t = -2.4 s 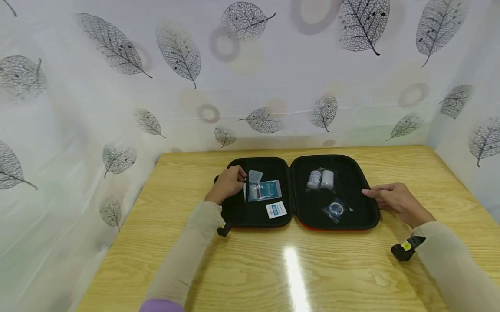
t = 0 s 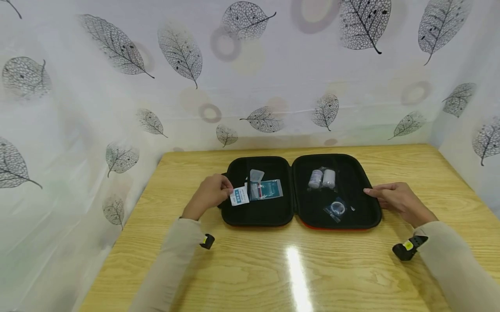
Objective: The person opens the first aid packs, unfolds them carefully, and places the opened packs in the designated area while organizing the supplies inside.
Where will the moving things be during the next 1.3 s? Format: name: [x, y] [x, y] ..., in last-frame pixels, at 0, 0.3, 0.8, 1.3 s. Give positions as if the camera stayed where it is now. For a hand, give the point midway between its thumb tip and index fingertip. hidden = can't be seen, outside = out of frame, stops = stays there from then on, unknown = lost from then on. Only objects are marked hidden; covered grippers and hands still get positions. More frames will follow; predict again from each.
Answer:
small white and blue wipe packet: [239, 196] [235, 200] [244, 207] [253, 208]
left hand: [231, 192] [227, 195] [234, 200] [242, 204]

